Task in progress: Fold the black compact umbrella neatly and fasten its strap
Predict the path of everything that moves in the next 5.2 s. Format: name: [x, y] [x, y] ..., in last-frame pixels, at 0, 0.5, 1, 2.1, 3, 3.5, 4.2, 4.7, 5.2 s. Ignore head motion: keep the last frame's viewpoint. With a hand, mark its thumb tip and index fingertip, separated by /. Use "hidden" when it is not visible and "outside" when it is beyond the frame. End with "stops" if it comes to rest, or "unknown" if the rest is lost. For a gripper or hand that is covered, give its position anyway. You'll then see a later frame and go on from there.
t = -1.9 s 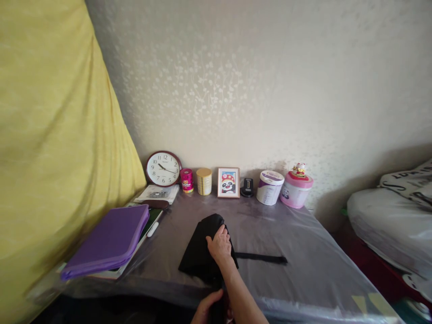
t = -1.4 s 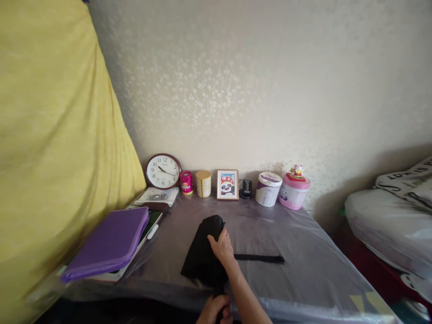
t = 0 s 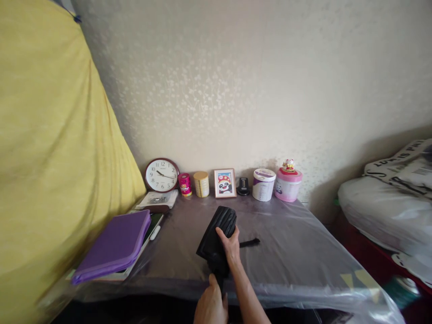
black compact umbrella: [217, 246] [220, 246] [222, 243] [226, 247] [229, 250] stops
left hand: [222, 294]/[213, 275] [233, 289]/[233, 301] unknown
right hand: [220, 228]/[234, 224] [224, 227]/[233, 222] [221, 229]/[235, 220] [225, 233]/[232, 228] [230, 235]/[232, 234] [228, 237]/[232, 236] [230, 236]/[231, 236] [229, 237]/[231, 236] [226, 239]/[232, 237]

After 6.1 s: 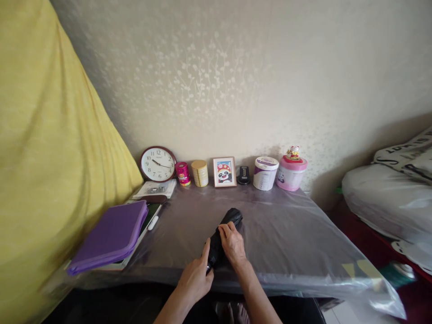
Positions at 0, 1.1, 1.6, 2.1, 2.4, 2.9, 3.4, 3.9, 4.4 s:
right hand: [221, 228]/[217, 228] [223, 232]/[221, 233] [220, 226]/[217, 228] [227, 226]/[224, 225] [215, 231]/[216, 227] [217, 229]/[217, 230] [217, 229]/[217, 230] [219, 229]/[217, 231] [247, 234]/[245, 234]

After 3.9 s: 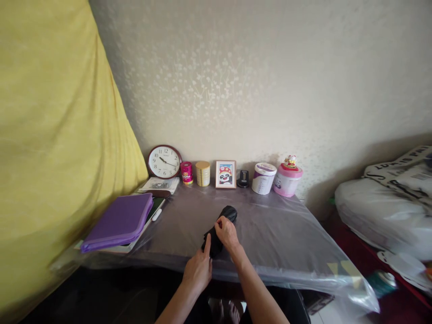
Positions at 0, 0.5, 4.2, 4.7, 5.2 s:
black compact umbrella: [218, 233] [221, 232] [212, 226] [218, 231] [223, 231]
left hand: [209, 258]/[208, 235] [209, 258]/[208, 235] [202, 254]/[199, 243] [204, 257]/[200, 240] [207, 260]/[205, 239]
right hand: [218, 223]/[217, 225] [244, 229]/[242, 230] [233, 234]/[232, 238] [266, 250]/[266, 254] [236, 205]/[228, 205]

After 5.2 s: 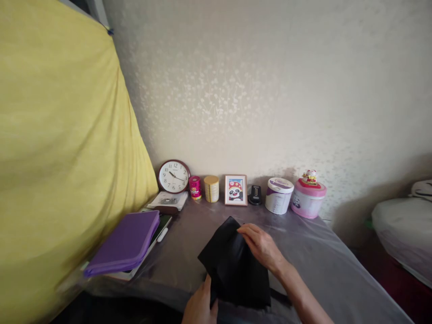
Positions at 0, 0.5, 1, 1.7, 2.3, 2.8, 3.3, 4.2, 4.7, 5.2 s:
left hand: [213, 300]/[211, 271] [207, 302]/[208, 268] [204, 305]/[214, 267] [205, 307]/[215, 270] [213, 309]/[211, 272] [215, 311]/[211, 273] [216, 307]/[209, 273] [217, 305]/[210, 272] [218, 303]/[210, 271] unknown
right hand: [245, 235]/[237, 233] [224, 233]/[221, 236] [218, 234]/[217, 236] [222, 257]/[218, 252] [232, 230]/[230, 234] [216, 256]/[216, 259] [267, 246]/[261, 241] [265, 256]/[264, 257] [255, 251]/[257, 258] [232, 233]/[233, 231]

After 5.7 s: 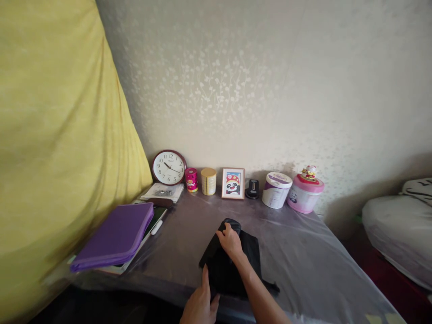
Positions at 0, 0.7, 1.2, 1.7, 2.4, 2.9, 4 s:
left hand: [213, 295]/[204, 266] [215, 295]/[215, 262] [214, 290]/[208, 261] [215, 289]/[207, 262] [215, 288]/[207, 263] [214, 288]/[207, 263] [212, 292]/[202, 260]
right hand: [220, 231]/[223, 224] [214, 244]/[210, 242] [219, 239]/[214, 239] [250, 222]/[247, 220] [258, 245]/[256, 246] [248, 239]/[248, 246] [219, 230]/[218, 226]

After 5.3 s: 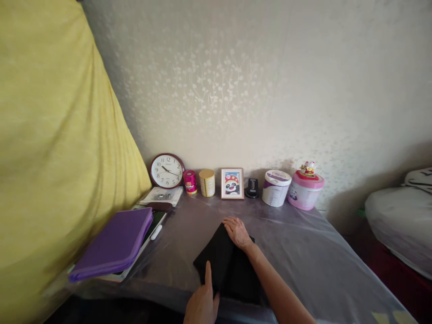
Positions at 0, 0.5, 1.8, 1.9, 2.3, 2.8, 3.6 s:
left hand: [214, 292]/[207, 262] [214, 292]/[207, 264] [222, 295]/[213, 267] [222, 295]/[213, 267] [221, 295]/[213, 270] [224, 304]/[216, 265] [221, 300]/[214, 264]
right hand: [226, 225]/[222, 223] [259, 236]/[257, 234] [247, 232]/[245, 230] [242, 229]/[241, 226] [230, 230]/[232, 226] [226, 237]/[226, 229] [226, 241]/[220, 239]

